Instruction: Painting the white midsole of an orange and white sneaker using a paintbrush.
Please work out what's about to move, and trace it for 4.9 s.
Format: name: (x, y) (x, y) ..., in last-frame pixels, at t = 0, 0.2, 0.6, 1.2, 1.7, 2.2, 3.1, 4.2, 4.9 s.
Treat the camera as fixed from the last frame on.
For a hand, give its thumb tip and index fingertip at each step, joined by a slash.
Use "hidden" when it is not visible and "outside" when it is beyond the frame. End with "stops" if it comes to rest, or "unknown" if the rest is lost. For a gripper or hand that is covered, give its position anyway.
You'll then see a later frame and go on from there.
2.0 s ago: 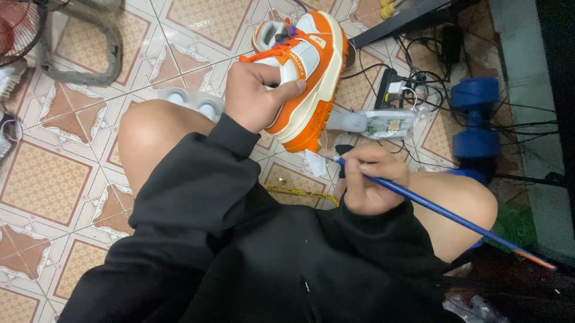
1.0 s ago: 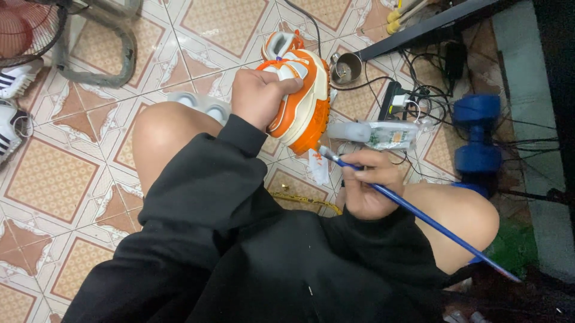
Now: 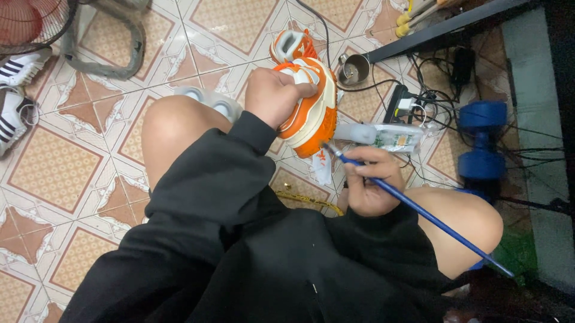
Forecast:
orange and white sneaker: (308, 105) (310, 105) (315, 99) (327, 90) (327, 91) (325, 91) (321, 94) (320, 94) (327, 90)
long blue paintbrush: (416, 207) (419, 209) (429, 200) (430, 217) (424, 223) (405, 230) (413, 220) (420, 222) (438, 206)
left hand: (311, 94)/(303, 98) (312, 95)/(303, 101) (313, 97)/(308, 98) (320, 103)/(318, 92) (321, 105)/(319, 98) (323, 104)/(320, 104) (322, 105)/(316, 108) (321, 104)/(317, 105) (320, 98)/(317, 91)
right hand: (345, 156)/(355, 174) (346, 160)/(358, 176) (359, 153)/(367, 169) (354, 163)/(366, 180) (347, 159)/(355, 174) (339, 153)/(343, 166) (344, 151)/(348, 166) (346, 156)/(353, 171) (368, 158)/(389, 170)

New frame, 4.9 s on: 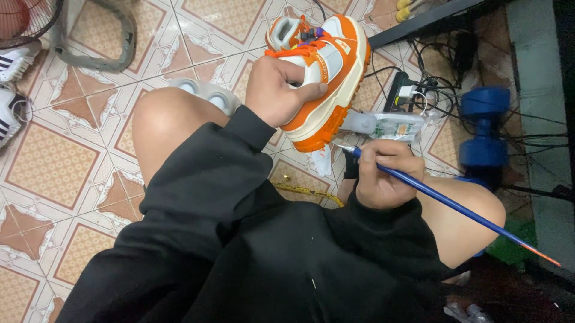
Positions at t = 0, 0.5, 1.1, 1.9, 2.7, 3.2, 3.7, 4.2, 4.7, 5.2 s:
long blue paintbrush: (440, 198) (436, 220) (420, 226) (416, 223) (432, 215) (424, 217) (435, 215) (439, 210) (434, 213) (443, 218)
left hand: (318, 90)/(315, 83) (318, 91)/(315, 86) (320, 92)/(313, 90) (318, 93)/(317, 90) (319, 96)/(317, 92) (318, 98)/(317, 89) (319, 97)/(316, 88) (320, 95)/(319, 89) (320, 95)/(319, 93) (318, 90)/(318, 85)
right hand: (368, 150)/(389, 162) (366, 157)/(387, 170) (355, 154)/(373, 167) (342, 153)/(350, 165) (365, 144)/(372, 165) (351, 147)/(357, 167) (356, 149)/(362, 168) (361, 143)/(369, 163) (363, 139)/(367, 159) (361, 149)/(366, 168)

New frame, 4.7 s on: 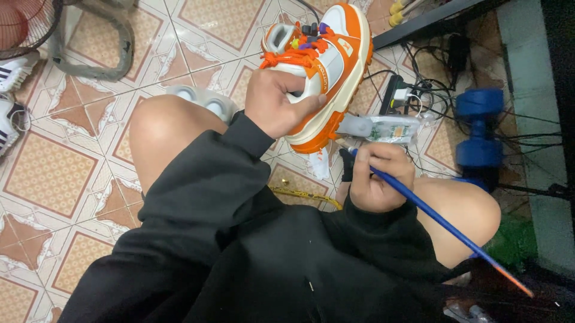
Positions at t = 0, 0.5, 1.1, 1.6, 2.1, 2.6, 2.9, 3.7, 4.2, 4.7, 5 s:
orange and white sneaker: (327, 77) (327, 77) (322, 72) (306, 76) (289, 71) (294, 70) (272, 97) (249, 81) (285, 86) (296, 82) (307, 80)
long blue paintbrush: (432, 214) (441, 218) (440, 208) (415, 205) (410, 165) (440, 157) (536, 287) outside outside outside outside
left hand: (317, 98)/(317, 97) (315, 93)/(315, 88) (309, 83)/(305, 74) (298, 74)/(293, 71) (276, 42)/(257, 60) (296, 93)/(283, 62) (265, 151)/(262, 100) (247, 125)/(241, 94) (273, 127)/(274, 82) (287, 120)/(285, 92) (298, 115)/(285, 96)
right hand: (361, 141)/(365, 161) (359, 151)/(363, 170) (360, 149)/(366, 170) (345, 142)/(354, 158) (389, 117)/(394, 119) (404, 116)/(423, 123) (508, 210)/(512, 217) outside outside outside outside

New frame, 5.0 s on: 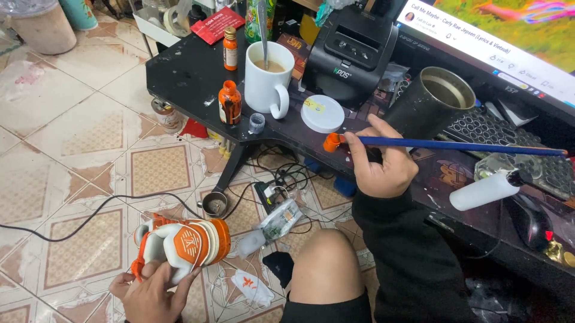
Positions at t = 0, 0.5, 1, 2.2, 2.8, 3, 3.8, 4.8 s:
orange and white sneaker: (184, 245) (180, 254) (193, 250) (194, 258) (197, 256) (197, 256) (195, 257) (200, 257)
long blue paintbrush: (451, 146) (454, 150) (370, 207) (299, 244) (291, 255) (292, 260) (294, 259) (297, 249)
left hand: (195, 271)/(176, 268) (193, 267)/(174, 267) (181, 229)/(167, 253) (190, 222)/(178, 248) (189, 219)/(180, 245) (190, 219)/(180, 245) (187, 220)/(179, 244) (194, 220)/(182, 245)
right hand: (352, 131)/(374, 118) (356, 130)/(382, 117) (356, 190)/(370, 196) (252, 245)/(263, 241) (238, 256)/(250, 250) (239, 260)/(249, 256) stops

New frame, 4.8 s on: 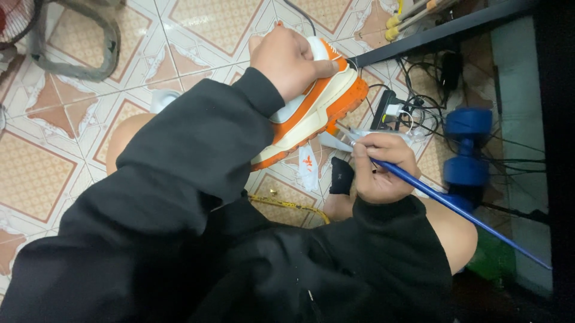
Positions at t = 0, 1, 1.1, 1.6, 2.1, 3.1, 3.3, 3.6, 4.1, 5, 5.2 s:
long blue paintbrush: (438, 196) (437, 198) (440, 197) (438, 196) (438, 195) (443, 195) (442, 195) (436, 199) (430, 207) (434, 211) (430, 213)
right hand: (357, 146)/(376, 152) (361, 141)/(376, 148) (356, 146)/(374, 153) (360, 141)/(376, 148) (357, 142)/(373, 148) (357, 144)/(373, 152) (357, 144)/(375, 150) (357, 142)/(373, 150) (360, 139)/(376, 148) (368, 140)/(382, 149) (355, 146)/(372, 155)

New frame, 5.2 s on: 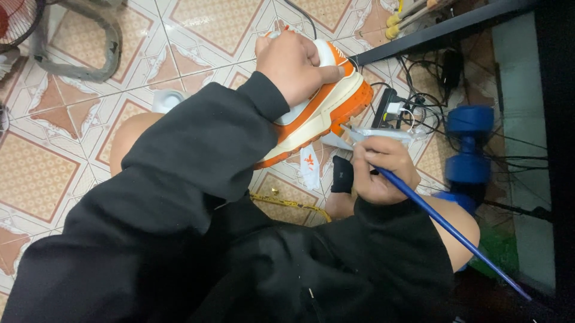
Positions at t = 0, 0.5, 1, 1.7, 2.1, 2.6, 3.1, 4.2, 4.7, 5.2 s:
long blue paintbrush: (431, 212) (437, 214) (428, 211) (432, 217) (431, 215) (438, 211) (431, 208) (451, 199) (432, 202) (433, 204)
right hand: (356, 146)/(373, 155) (364, 144)/(379, 156) (360, 140)/(375, 152) (362, 143)/(378, 156) (362, 147)/(381, 156) (368, 143)/(381, 151) (364, 140)/(380, 149) (375, 133)/(395, 143) (363, 136)/(382, 141) (371, 122)/(375, 145)

